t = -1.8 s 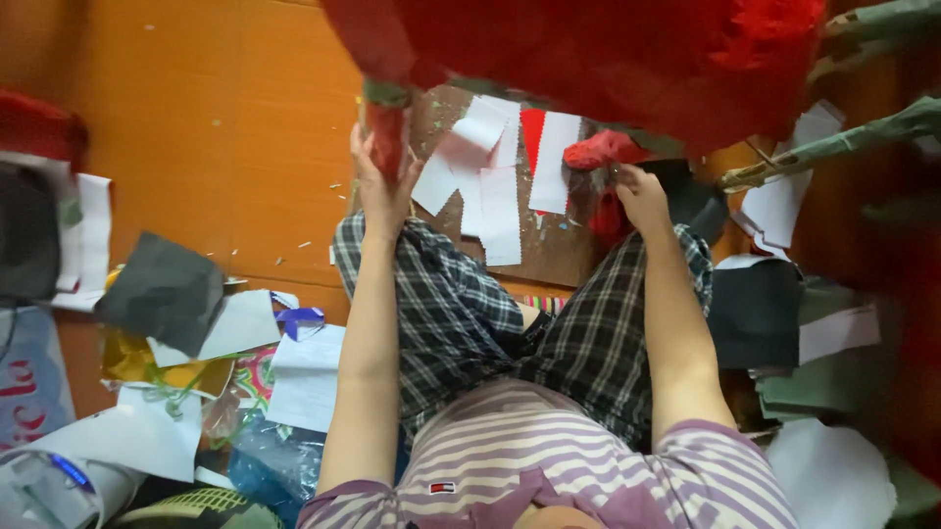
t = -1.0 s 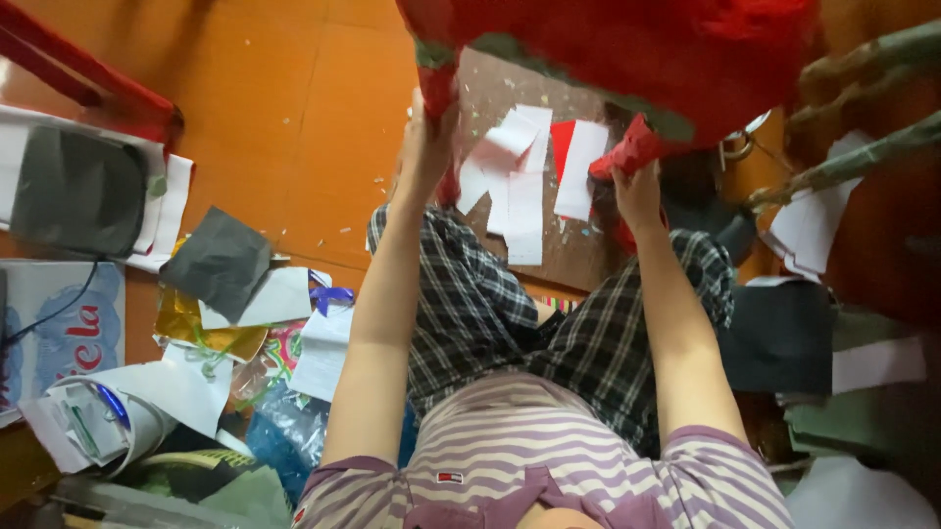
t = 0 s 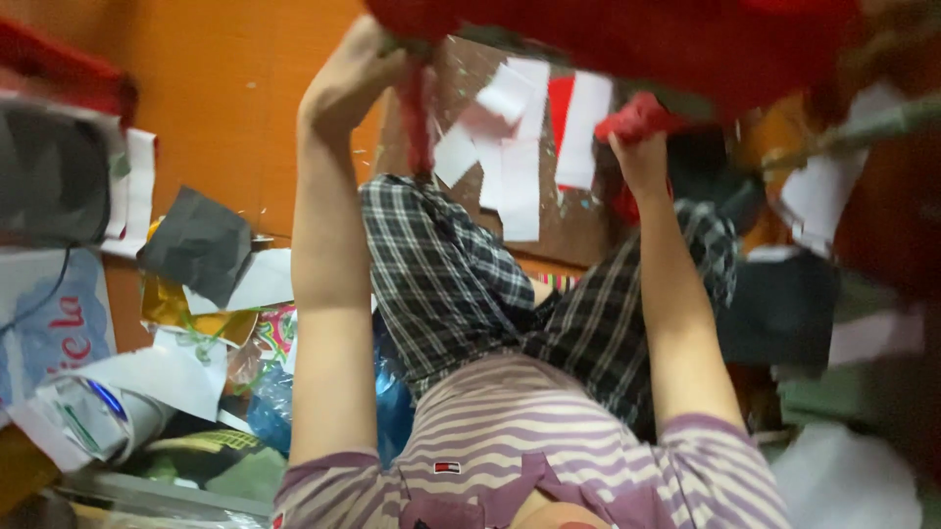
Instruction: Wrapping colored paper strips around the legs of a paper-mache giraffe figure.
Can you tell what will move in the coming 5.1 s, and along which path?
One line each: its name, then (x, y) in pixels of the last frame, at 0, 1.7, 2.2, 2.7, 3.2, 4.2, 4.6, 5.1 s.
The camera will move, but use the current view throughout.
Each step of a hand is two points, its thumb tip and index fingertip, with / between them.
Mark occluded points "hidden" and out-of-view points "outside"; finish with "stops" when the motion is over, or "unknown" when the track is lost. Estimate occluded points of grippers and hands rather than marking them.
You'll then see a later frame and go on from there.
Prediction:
red paper-covered animal figure: (617, 44) hidden hidden outside stops
right hand: (612, 137)/(621, 119) (416, 168)/(406, 135) unknown

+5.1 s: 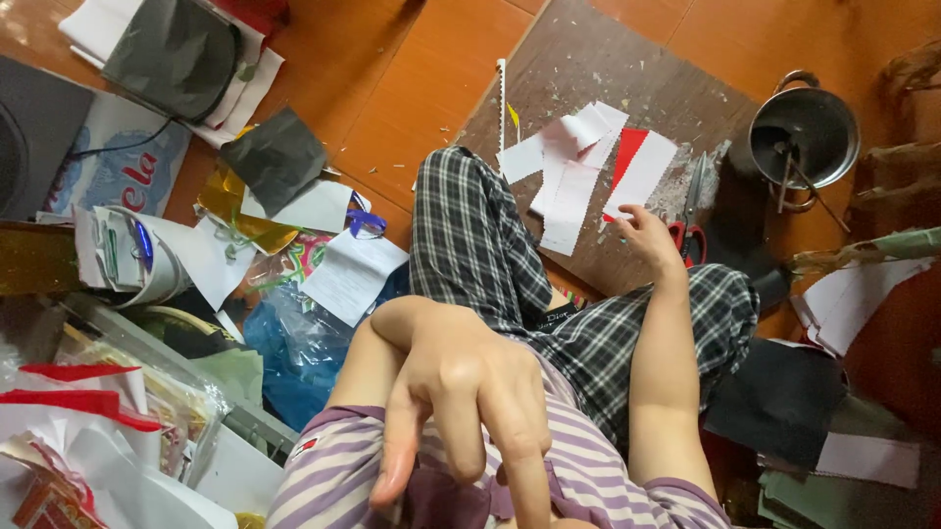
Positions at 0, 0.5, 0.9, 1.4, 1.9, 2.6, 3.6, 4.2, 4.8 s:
green paper-covered bamboo animal figure: (885, 247) (885, 247) (885, 247) (885, 247) (846, 206) (766, 122) (655, 81) (665, 61) (714, 88)
left hand: (385, 506)/(454, 465) (449, 384)/(489, 376) (573, 279)/(566, 272) (589, 279)/(576, 277) (583, 279)/(568, 278) (583, 175)/(570, 127) (518, 137)/(504, 90) (468, 145)/(468, 123) (510, 157)/(499, 148)
right hand: (619, 223)/(620, 209) (618, 225)/(620, 210) (739, 241)/(748, 218) outside unknown

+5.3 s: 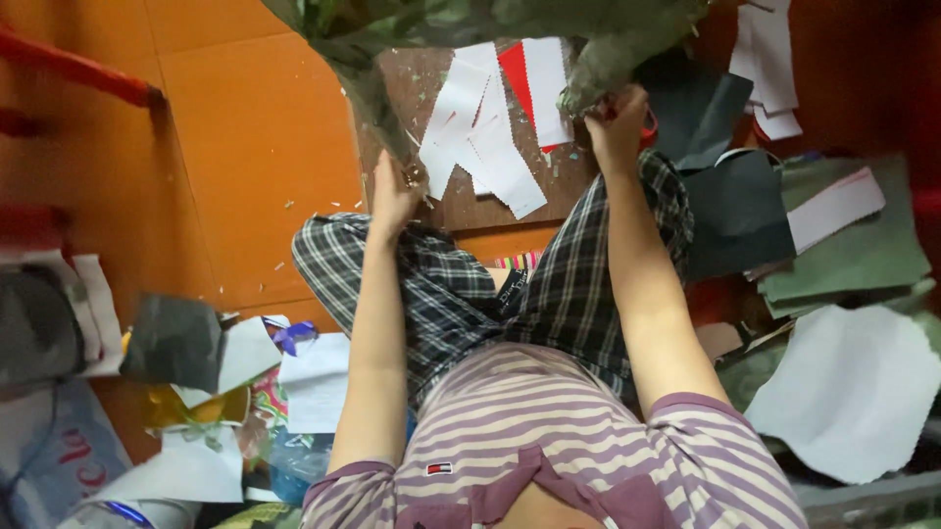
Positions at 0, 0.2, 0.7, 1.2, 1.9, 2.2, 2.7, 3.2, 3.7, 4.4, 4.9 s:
green paper-covered bamboo animal figure: (485, 18) (476, 31) (487, 38) (487, 35) (489, 24) (499, 12) (319, 41) (266, 185) (259, 202) (256, 182) (245, 173)
left hand: (414, 193)/(391, 147) (418, 180)/(395, 151) (402, 165)/(380, 134) (408, 164)/(386, 132) (410, 160)/(388, 127) (410, 160)/(389, 129) (447, 195)/(430, 201) (398, 178)/(381, 43) (365, 197)/(380, 149) (362, 200)/(392, 163) (334, 181)/(378, 78)
right hand: (590, 121)/(609, 97) (565, 109)/(592, 66) (564, 113)/(588, 83) (582, 106)/(590, 84) (589, 95)/(601, 76) (575, 102)/(602, 67) (564, 176)/(585, 139) (511, 253)/(490, 212) (523, 226)/(460, 123) (534, 275)/(512, 200) (476, 302)/(466, 218)

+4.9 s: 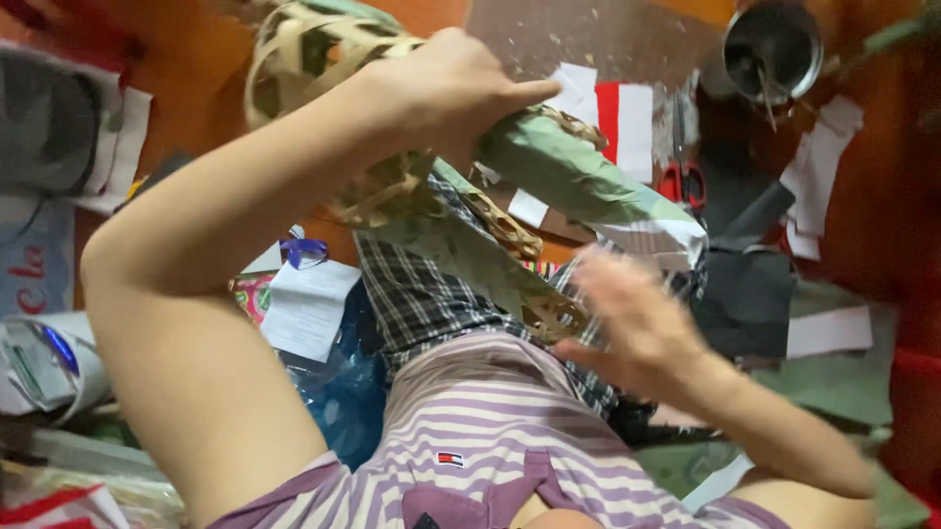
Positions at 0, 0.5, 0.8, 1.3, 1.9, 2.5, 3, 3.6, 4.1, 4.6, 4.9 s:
green paper-covered bamboo animal figure: (375, 103) (387, 58) (381, 49) (496, 100) (585, 49) (649, 32) (666, 72) (665, 76) (632, 53) (589, 68) outside
left hand: (459, 153)/(556, 79) (187, 115)/(113, 106) (473, 185)/(462, 180) (469, 148)/(456, 133) (475, 121)/(461, 87) (447, 70)/(414, 20) (452, 89)/(411, 44) (450, 96)/(434, 67) outside (552, 109)/(532, 73) (512, 174)/(512, 163)
right hand: (561, 336)/(603, 261) (558, 298)/(536, 204) (548, 285)/(524, 188) (692, 287)/(704, 209) (633, 152)/(649, 148) (633, 107)/(645, 95) (613, 149)/(657, 116) (603, 148)/(622, 119) (584, 162)/(595, 129) (565, 149)/(561, 140) (604, 272)/(595, 233)

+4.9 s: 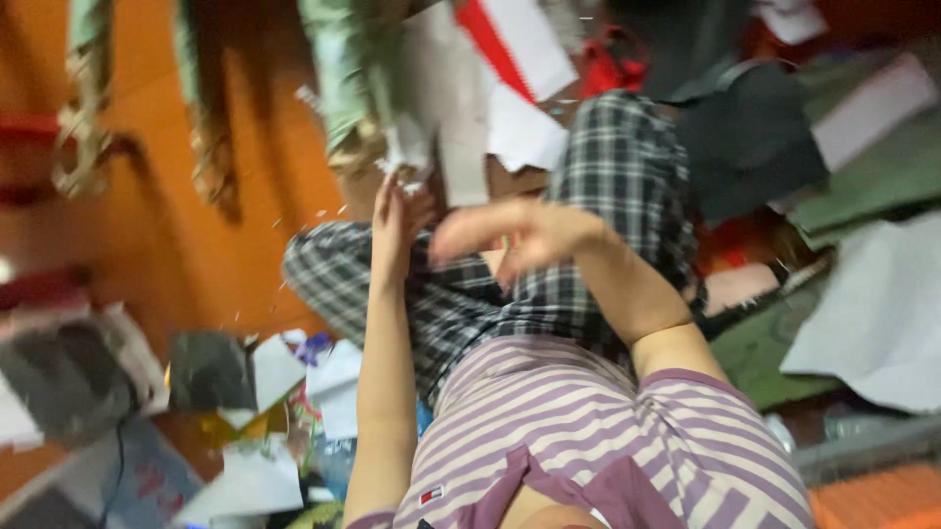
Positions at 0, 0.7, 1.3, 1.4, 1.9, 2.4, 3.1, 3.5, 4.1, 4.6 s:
black paper sheet: (750, 144) (750, 144) (730, 146) (724, 149) (621, 160) (550, 169) (553, 240) (473, 209) (435, 206) (438, 161)
black paper sheet: hidden hidden (723, 146) (718, 150) (610, 159) (546, 170) (636, 209) (717, 149) (738, 161) (738, 161)
left hand: (392, 190)/(395, 174) (467, 235)/(463, 221) (465, 239)/(462, 226) (465, 240)/(462, 226) (535, 243)/(541, 232) (530, 236)/(525, 220) (516, 245)/(520, 234) (434, 230)/(433, 217) (384, 234)/(388, 206) (466, 224)/(425, 174)
right hand: (472, 247)/(437, 222) (745, 128)/(741, 128) (789, 158)/(787, 160) (783, 165)/(780, 166) (596, 218)/(609, 213) (552, 247)/(554, 237) (676, 184)/(687, 188) (764, 154)/(797, 136) (455, 222)/(458, 196) (474, 195)/(449, 171)

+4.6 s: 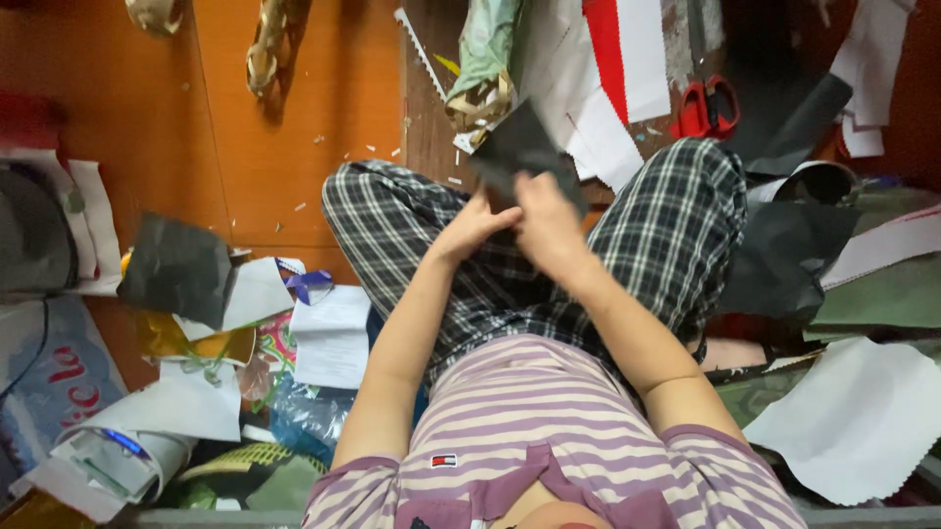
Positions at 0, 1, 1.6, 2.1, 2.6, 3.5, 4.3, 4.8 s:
green paper-covered bamboo animal figure: (485, 44) outside (465, 143) (465, 143) (465, 143) (465, 143) (500, 148) (516, 145)
black paper sheet: (522, 154) (527, 263) (496, 251) (507, 248) (485, 218) (503, 220) (528, 222) (532, 224)
left hand: (524, 222)/(498, 162) (514, 239)/(517, 223) (461, 242)/(465, 236) (463, 226)/(483, 229) (444, 221)/(490, 231) (494, 205)/(487, 199) (518, 191)/(509, 158) (524, 193)/(518, 160)
right hand: (543, 198)/(530, 167) (499, 179)/(528, 126) (539, 227)/(535, 225) (558, 229)/(558, 189) (514, 222)/(516, 221) (515, 196)/(524, 193) (538, 190)/(543, 175) (580, 248)/(581, 244)

